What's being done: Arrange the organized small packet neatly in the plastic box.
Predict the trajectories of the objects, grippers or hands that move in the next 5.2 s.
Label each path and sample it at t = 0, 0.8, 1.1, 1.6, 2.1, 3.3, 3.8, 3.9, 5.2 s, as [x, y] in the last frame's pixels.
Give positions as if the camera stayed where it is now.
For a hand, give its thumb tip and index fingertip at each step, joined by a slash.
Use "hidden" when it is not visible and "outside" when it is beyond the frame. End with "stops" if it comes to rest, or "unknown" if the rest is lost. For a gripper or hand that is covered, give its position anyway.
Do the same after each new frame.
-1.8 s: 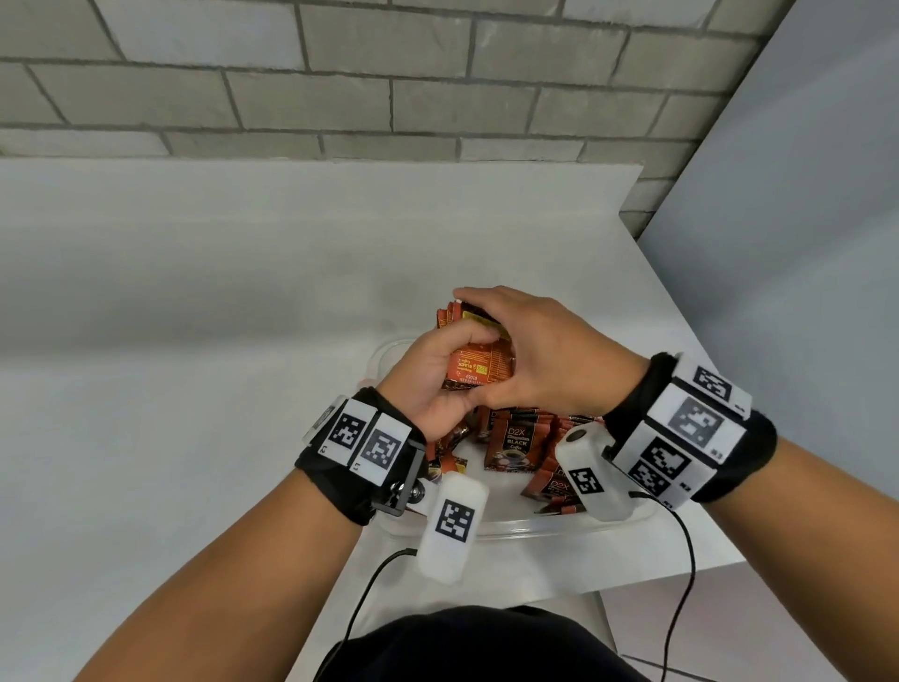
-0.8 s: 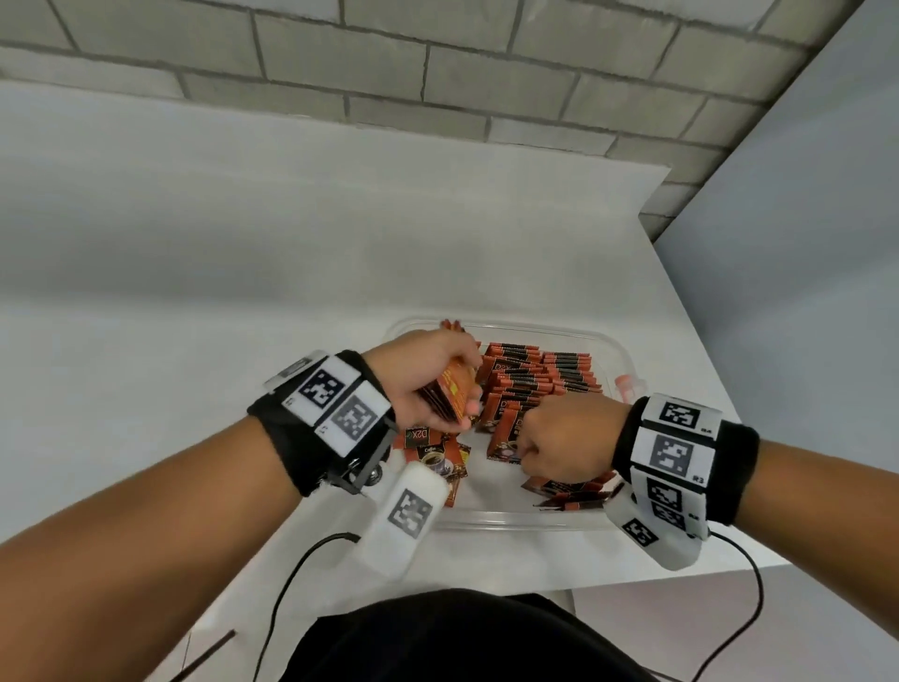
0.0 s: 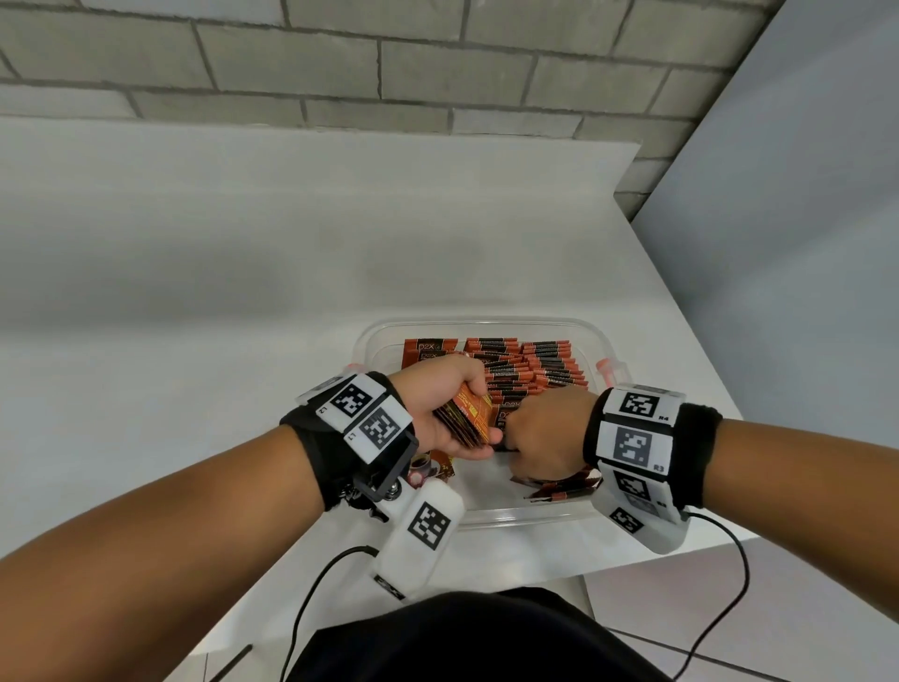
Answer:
stack of orange coffee packets: [466, 416] [467, 419] [463, 423] [461, 427] [451, 412] [426, 361] [379, 368] [377, 371] [374, 382]
orange-black coffee packet: hidden hidden hidden hidden hidden [483, 375] [488, 435] stops
left hand: [485, 402]/[488, 395] [487, 405]/[491, 403] [482, 407]/[486, 404] [482, 411]/[486, 411] [471, 393]/[480, 397] [475, 364]/[483, 343] [409, 337]/[417, 331] [406, 341]/[415, 335] [401, 348]/[409, 339]
right hand: [506, 456]/[524, 457] [507, 458]/[528, 460] [507, 458]/[524, 463] [523, 436]/[514, 447] [519, 420]/[508, 425] [496, 358]/[482, 327] [508, 438]/[507, 432] [508, 436]/[509, 432] [507, 418]/[517, 421]

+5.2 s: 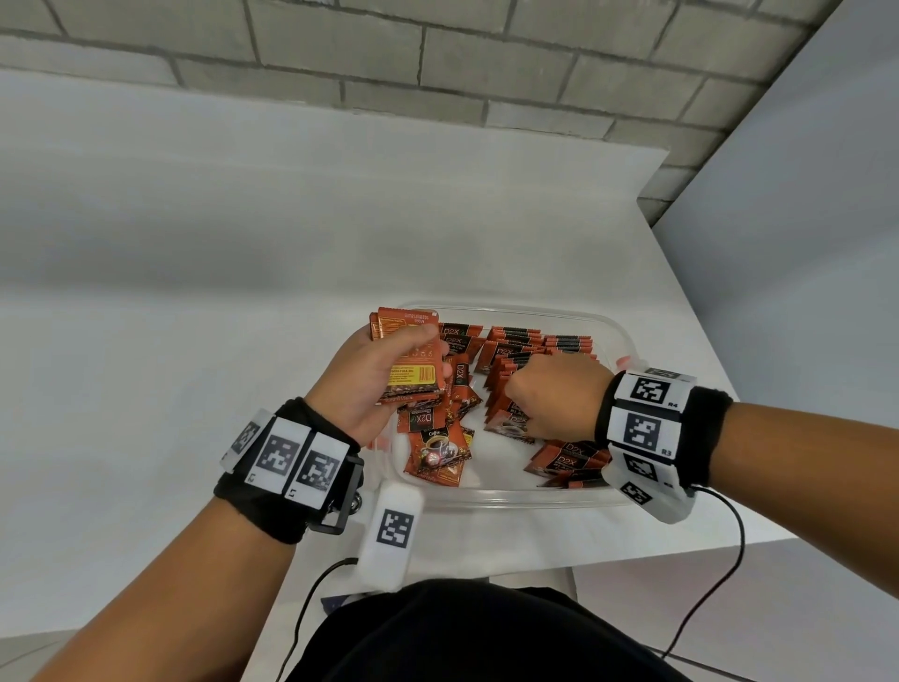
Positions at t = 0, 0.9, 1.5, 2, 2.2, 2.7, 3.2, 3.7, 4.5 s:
stack of orange coffee packets: [407, 357] [436, 361] [439, 339] [431, 334] [410, 342] [419, 353] [424, 358] [456, 378] [456, 356]
orange-black coffee packet: hidden [481, 360] [499, 362] [505, 315] [529, 371] [507, 420] [517, 426] stops
orange-black coffee packet: hidden hidden hidden hidden hidden hidden hidden [507, 352] [526, 342]
left hand: [439, 325]/[443, 319] [489, 352]/[498, 328] [490, 344]/[491, 302] [478, 332]/[466, 284] [444, 310]/[444, 289] [445, 319]/[447, 311] [436, 323]/[450, 318] [493, 318]/[511, 330] [502, 344]/[503, 306]
right hand: [528, 406]/[540, 409] [503, 337]/[496, 300] [517, 396]/[507, 359] [537, 320]/[531, 311] [545, 347]/[543, 350] [529, 421]/[529, 430] [523, 401]/[526, 397] [518, 348]/[520, 328] [537, 329]/[522, 305]

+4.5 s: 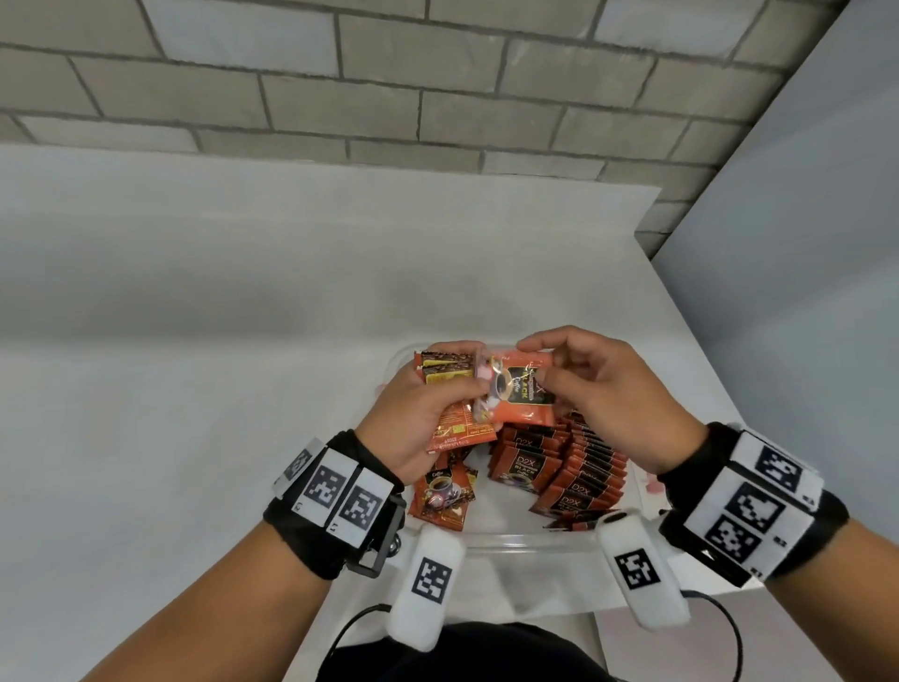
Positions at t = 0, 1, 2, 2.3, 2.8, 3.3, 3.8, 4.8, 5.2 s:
stack of orange coffee packets: [452, 401] [416, 406] [459, 403] [452, 364] [439, 370] [429, 381] [432, 387] [512, 380] [545, 411]
orange-black coffee packet: [520, 387] [511, 468] [527, 473] [527, 473] hidden hidden hidden hidden hidden
orange-black coffee packet: hidden hidden [508, 358] [504, 370] [509, 471] [510, 475] [513, 474] [533, 476] [533, 476]
left hand: [496, 389]/[497, 351] [440, 362]/[447, 353] [477, 341]/[493, 366] [494, 358]/[501, 335] [469, 331]/[473, 330] [458, 340]/[463, 340] [461, 345]/[467, 344] [503, 366]/[509, 354] [544, 366]/[542, 376]
right hand: [531, 372]/[515, 350] [535, 446]/[529, 455] [528, 373]/[547, 369] [514, 384]/[517, 366] [519, 469]/[517, 455] [538, 455]/[546, 458] [535, 472]/[549, 459] [534, 388]/[551, 363] [544, 400]/[528, 358]

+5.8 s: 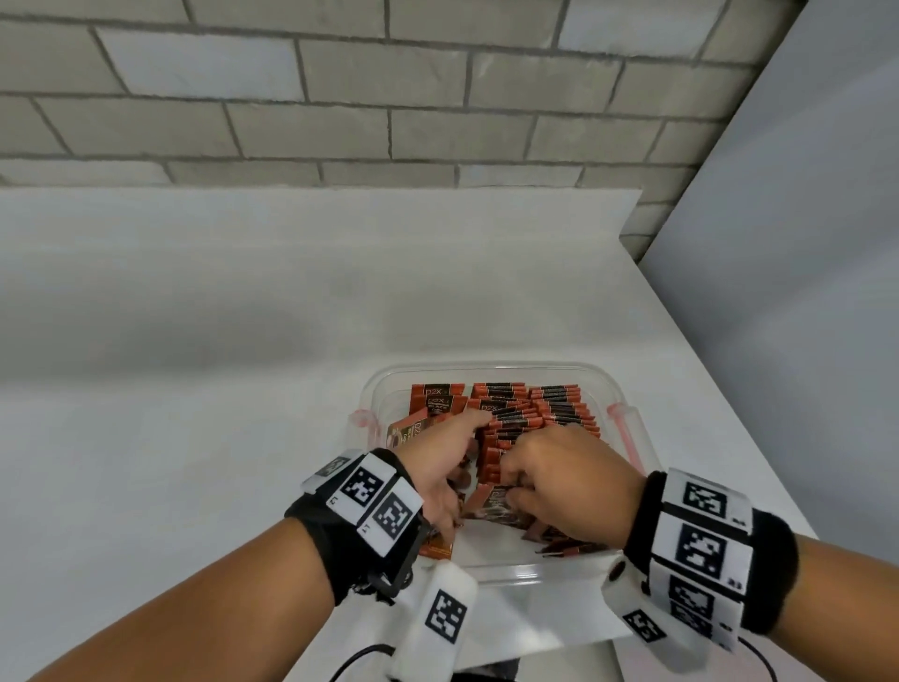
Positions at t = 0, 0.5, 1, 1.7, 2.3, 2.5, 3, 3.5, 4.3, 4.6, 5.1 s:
bunch of orange-black coffee packets: [419, 426] [419, 426] [419, 426] [419, 426] [403, 433] [406, 435] [402, 432] [437, 382] [531, 396] [542, 385] [553, 381]
left hand: [487, 422]/[487, 459] [494, 432]/[479, 465] [502, 436]/[507, 478] [332, 390]/[348, 395] [363, 451]/[362, 404] [367, 450]/[365, 403] [366, 451]/[366, 404] [358, 364]/[347, 332] [534, 373]/[552, 333] [558, 414]/[553, 350] [539, 388]/[557, 355]
right hand: [504, 482]/[509, 492] [520, 487]/[539, 503] [524, 485]/[533, 506] [452, 437]/[466, 414] [398, 461]/[415, 457] [378, 464]/[410, 447] [373, 475]/[372, 461] [421, 406]/[416, 365] [534, 401]/[545, 316] [585, 353]/[588, 344] [593, 355]/[571, 347]

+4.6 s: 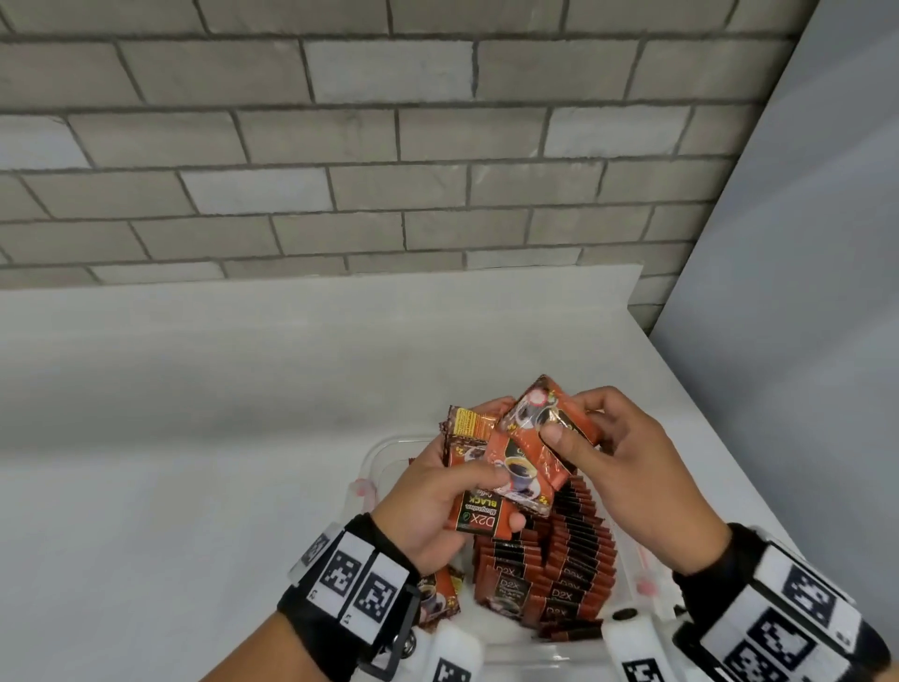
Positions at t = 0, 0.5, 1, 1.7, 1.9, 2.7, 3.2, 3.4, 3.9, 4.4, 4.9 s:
bunch of orange-black coffee packets: [511, 458] [526, 455] [511, 457] [521, 463] [529, 448] [526, 444] [507, 457] [516, 477] [507, 469] [504, 463] [504, 473]
left hand: [522, 486]/[527, 424] [506, 461]/[531, 429] [486, 434]/[496, 428] [484, 442]/[504, 439] [499, 447]/[507, 431] [535, 449]/[544, 423] [527, 429]/[529, 431] [536, 443]/[542, 444] [535, 466]/[525, 382] [560, 485]/[497, 378] [520, 444]/[518, 398]
right hand: [544, 428]/[554, 419] [562, 429]/[545, 421] [545, 443]/[528, 423] [557, 453]/[542, 434] [582, 435]/[554, 409] [541, 436]/[532, 401] [507, 461]/[521, 378] [496, 555]/[488, 384] [482, 514]/[481, 401] [483, 519]/[480, 399] [475, 519]/[476, 425]

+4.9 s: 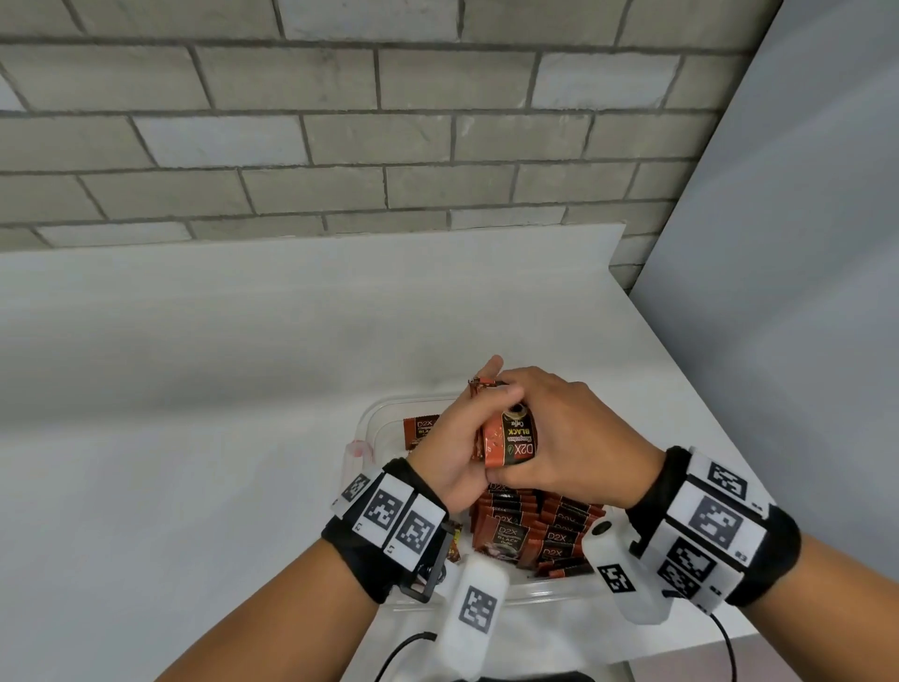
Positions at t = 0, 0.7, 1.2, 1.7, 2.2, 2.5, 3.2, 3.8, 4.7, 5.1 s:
bunch of orange-black coffee packets: [506, 426] [479, 423] [387, 413] [394, 407] [406, 410] [399, 412] [403, 419] [400, 417] [452, 442] [452, 438]
orange-black coffee packet: hidden [529, 389] [487, 509] [486, 536] [488, 542] [496, 546] stops
orange-black coffee packet: hidden hidden hidden hidden hidden hidden hidden hidden [467, 430] [499, 422]
left hand: [521, 398]/[514, 355] [508, 409]/[509, 372] [396, 374]/[407, 362] [404, 371]/[416, 357] [415, 371]/[427, 361] [411, 374]/[423, 364] [415, 380]/[427, 368] [411, 379]/[425, 368] [471, 426]/[484, 405] [491, 419]/[506, 403]
right hand: [479, 471]/[475, 382] [535, 391]/[526, 367] [487, 507]/[481, 490] [494, 505]/[481, 502] [499, 523]/[497, 512] [484, 526]/[503, 510] [561, 532]/[554, 542] [580, 507]/[578, 527] [528, 469]/[543, 465] [506, 426]/[508, 394]

